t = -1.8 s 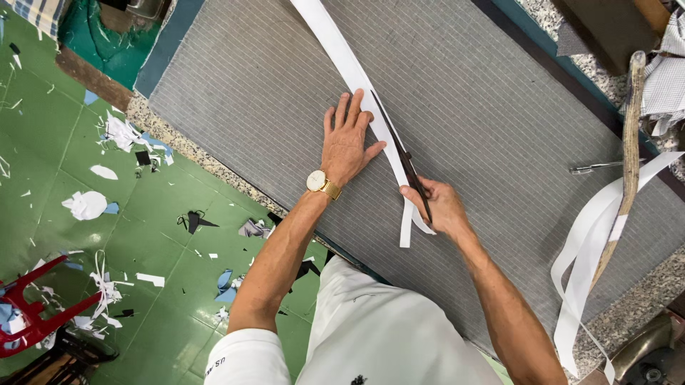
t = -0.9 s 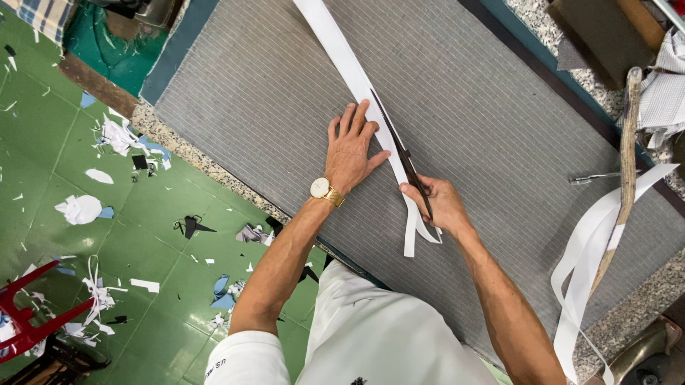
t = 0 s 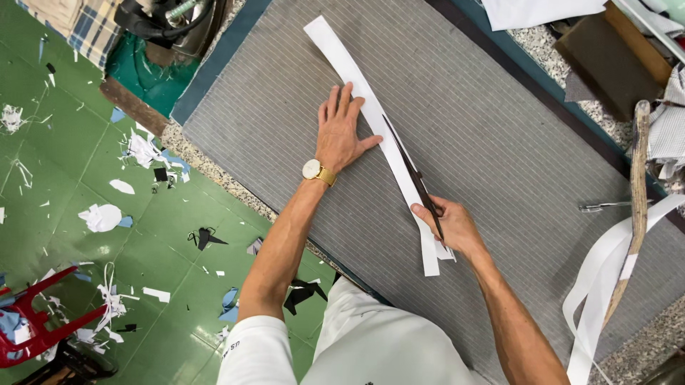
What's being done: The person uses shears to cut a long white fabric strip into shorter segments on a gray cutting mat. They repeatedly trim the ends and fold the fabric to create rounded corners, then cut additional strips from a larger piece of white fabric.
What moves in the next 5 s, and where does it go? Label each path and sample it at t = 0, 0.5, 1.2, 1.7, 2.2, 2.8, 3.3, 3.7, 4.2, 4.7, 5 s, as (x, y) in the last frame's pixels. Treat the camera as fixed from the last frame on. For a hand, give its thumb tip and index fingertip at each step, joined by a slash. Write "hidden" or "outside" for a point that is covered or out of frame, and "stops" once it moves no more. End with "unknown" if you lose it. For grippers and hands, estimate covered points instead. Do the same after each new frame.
large dark tailor's shears: (415, 176) (413, 172) (409, 163) (400, 153) (399, 151) (397, 145) (392, 136) (392, 136) (383, 121) (384, 121) (375, 109)
left hand: (382, 140)/(363, 102) (380, 138)/(363, 105) (379, 137)/(361, 105) (379, 138)/(361, 107) (375, 127)/(358, 105) (363, 109)/(351, 80) (363, 108)/(342, 79) stops
right hand: (412, 207)/(418, 204) (410, 201)/(421, 197) (404, 193)/(410, 189) (394, 179)/(403, 178) (397, 179)/(406, 176) (393, 173)/(404, 170) (386, 163)/(400, 163) (390, 164)/(398, 162) (377, 149)/(388, 154) (380, 148)/(389, 152) (372, 135)/(380, 141)

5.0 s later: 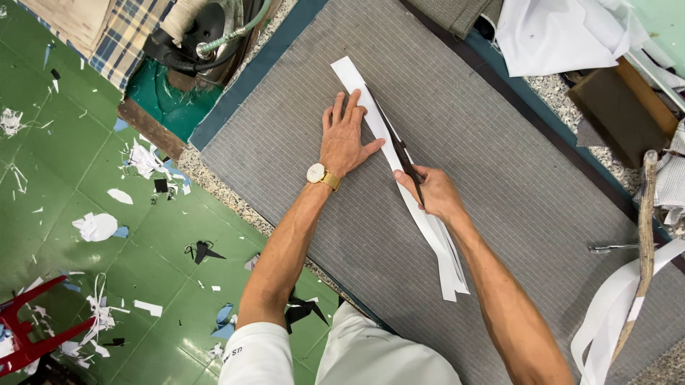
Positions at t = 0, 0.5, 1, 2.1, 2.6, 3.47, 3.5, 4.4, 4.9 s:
large dark tailor's shears: (399, 148) (398, 143) (399, 141) (392, 130) (382, 117) (469, 242) (464, 241) (504, 233) (528, 244)
long white fabric strip: (399, 175) (399, 177) (402, 179) (401, 176) (401, 177) (409, 182) (409, 180) (412, 188) (373, 165)
long white fabric strip: (401, 175) (401, 177) (404, 179) (403, 176) (403, 177) (411, 182) (411, 180) (412, 188) (373, 165)
thin white fabric trimmings: (430, 199) (430, 199) (430, 199) (430, 199) (430, 199) (454, 145) (454, 144) (411, 89) (411, 89)
left hand: (384, 143)/(364, 115) (384, 143)/(364, 113) (386, 143)/(364, 104) (384, 144)/(362, 106) (385, 145)/(363, 105) (364, 81)/(360, 66) (364, 75)/(361, 59) (374, 103)/(345, 113) (359, 105)/(350, 97)
right hand: (396, 174)/(401, 178) (394, 172)/(401, 171) (397, 168)/(403, 170) (391, 155)/(398, 161) (375, 140)/(388, 159) (469, 277)/(465, 262) (463, 276)/(462, 262) (485, 261)/(497, 256) (503, 268)/(528, 257)

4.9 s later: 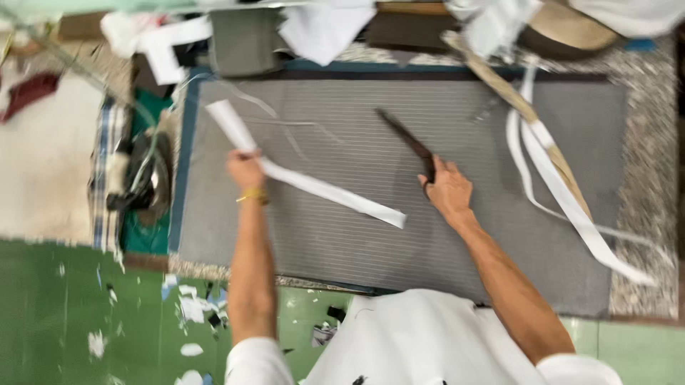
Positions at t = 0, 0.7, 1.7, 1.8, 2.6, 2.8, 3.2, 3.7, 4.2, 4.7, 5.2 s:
large dark tailor's shears: (420, 149) (440, 145) (440, 145) (440, 145) (440, 145) (440, 145) (437, 165) (407, 229) (401, 230) (402, 229) (426, 207)
long white fabric strip: (300, 181) (313, 197) (346, 220) (347, 220) (309, 201) (298, 196) (284, 207) (295, 198) (294, 201) (294, 202) (299, 198)
long white fabric strip: (300, 181) (309, 200) (347, 221) (348, 221) (310, 198) (300, 194) (287, 203) (298, 198) (297, 201) (297, 202) (302, 195)
left hand: (257, 151)/(247, 151) (367, 188)/(376, 171) (366, 232)/(373, 208) (367, 228)/(371, 204) (371, 202)/(376, 215) (362, 207)/(365, 210) (345, 201)/(356, 207) (353, 183)/(368, 185) (356, 183)/(377, 187) (355, 185)/(374, 188) (364, 187)/(377, 195)
right hand: (420, 178)/(434, 157) (428, 190)/(436, 169) (402, 215)/(408, 183) (409, 210)/(413, 181) (422, 188)/(428, 178) (448, 185)/(455, 166) (428, 205)/(445, 178) (400, 274)/(396, 244) (391, 274)/(397, 243) (390, 272)/(397, 242) (409, 241)/(417, 229)

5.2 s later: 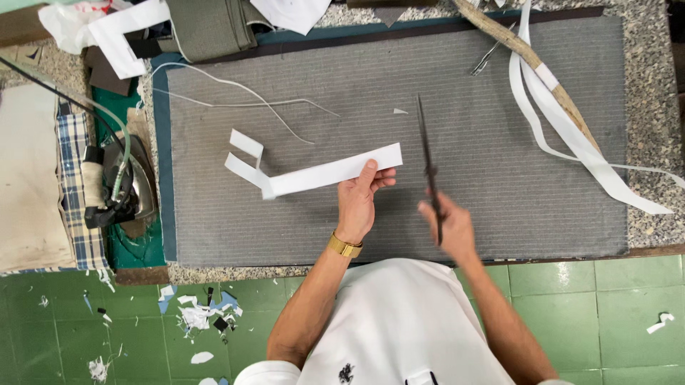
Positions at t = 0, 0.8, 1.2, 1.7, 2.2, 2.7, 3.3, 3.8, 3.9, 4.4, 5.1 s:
large dark tailor's shears: (430, 171) (474, 122) stops
long white fabric strip: (303, 180) (318, 209) (293, 195) (336, 181) (326, 176) (266, 153) (320, 180) (318, 196) (319, 197) (328, 201) (314, 198)
long white fabric strip: (303, 178) (317, 206) (297, 189) (334, 185) (323, 191) (324, 102) (317, 102) stops
tiny white fabric scrap: (400, 111) (397, 103) (406, 247) stops
left hand: (372, 157)/(385, 164) (391, 218)/(393, 226) (358, 175)/(368, 194) (408, 190)/(383, 151) (379, 168)/(373, 148) (301, 149)/(294, 125) (407, 215)/(401, 192) (382, 183)/(383, 174) (377, 185)/(380, 175) (401, 209)/(397, 180) (384, 193)/(388, 181)
right hand: (420, 208)/(424, 195) (396, 114)/(402, 101) (383, 198)/(369, 163) (428, 170)/(422, 142) (396, 161)/(397, 138) (401, 87)/(388, 99) (424, 159)/(419, 151) (402, 210)/(407, 192) (396, 211)/(403, 192) (405, 203)/(406, 198) (410, 196)/(402, 184)

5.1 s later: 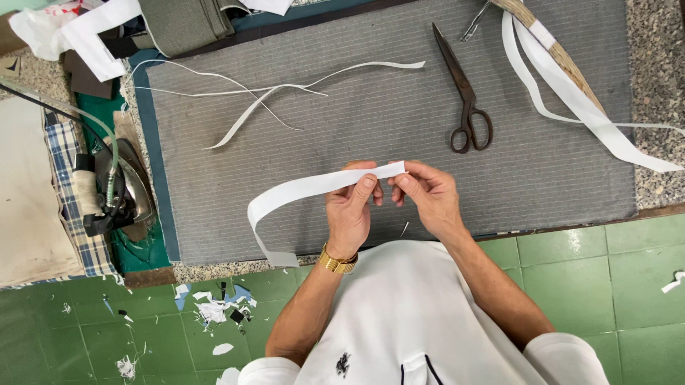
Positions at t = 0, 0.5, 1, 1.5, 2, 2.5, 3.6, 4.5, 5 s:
large dark tailor's shears: (468, 94) (468, 94) (468, 94) (468, 94) (468, 94) (468, 96) (383, 174) stops
long white fabric strip: (302, 187) (292, 182) (289, 165) (285, 157) (274, 147) (259, 158) (260, 175) stops
left hand: (373, 176)/(376, 164) (369, 172)/(374, 163) (384, 171)/(384, 166) (374, 167)/(376, 174) (370, 163)/(371, 167) (362, 162)/(362, 162) (355, 148)/(352, 146) stops
right hand: (401, 177)/(392, 165) (395, 174)/(389, 167) (395, 163)/(390, 166) (390, 170)/(388, 173) (439, 133)/(435, 119) (467, 138)/(475, 110) (400, 237)/(389, 183) (400, 231)/(393, 181) (398, 232)/(392, 183)

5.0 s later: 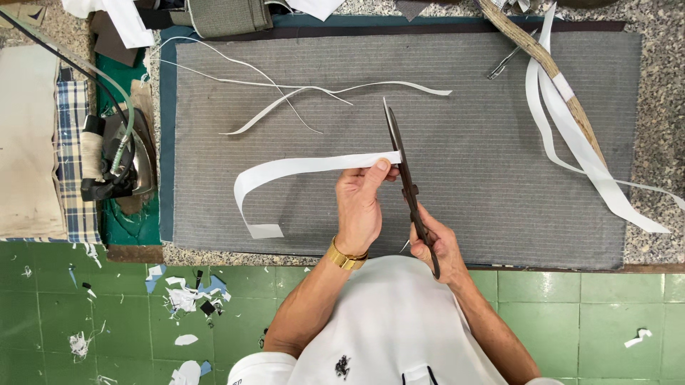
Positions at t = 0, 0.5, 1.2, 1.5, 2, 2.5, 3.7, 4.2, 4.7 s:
long white fabric strip: (287, 167) (292, 163) (288, 152) (291, 151) (293, 141) (291, 133) (292, 106) (292, 95) (292, 90)
left hand: (387, 160)/(383, 156) (393, 162)/(388, 159) (393, 164)/(388, 162) (395, 167)/(390, 164) (398, 167)/(393, 164) (396, 168)/(393, 165) (390, 171)/(387, 169) stops
right hand: (410, 247)/(410, 199) (415, 250)/(412, 196) (415, 252)/(410, 201) (417, 254)/(411, 195) (423, 253)/(413, 199) stops

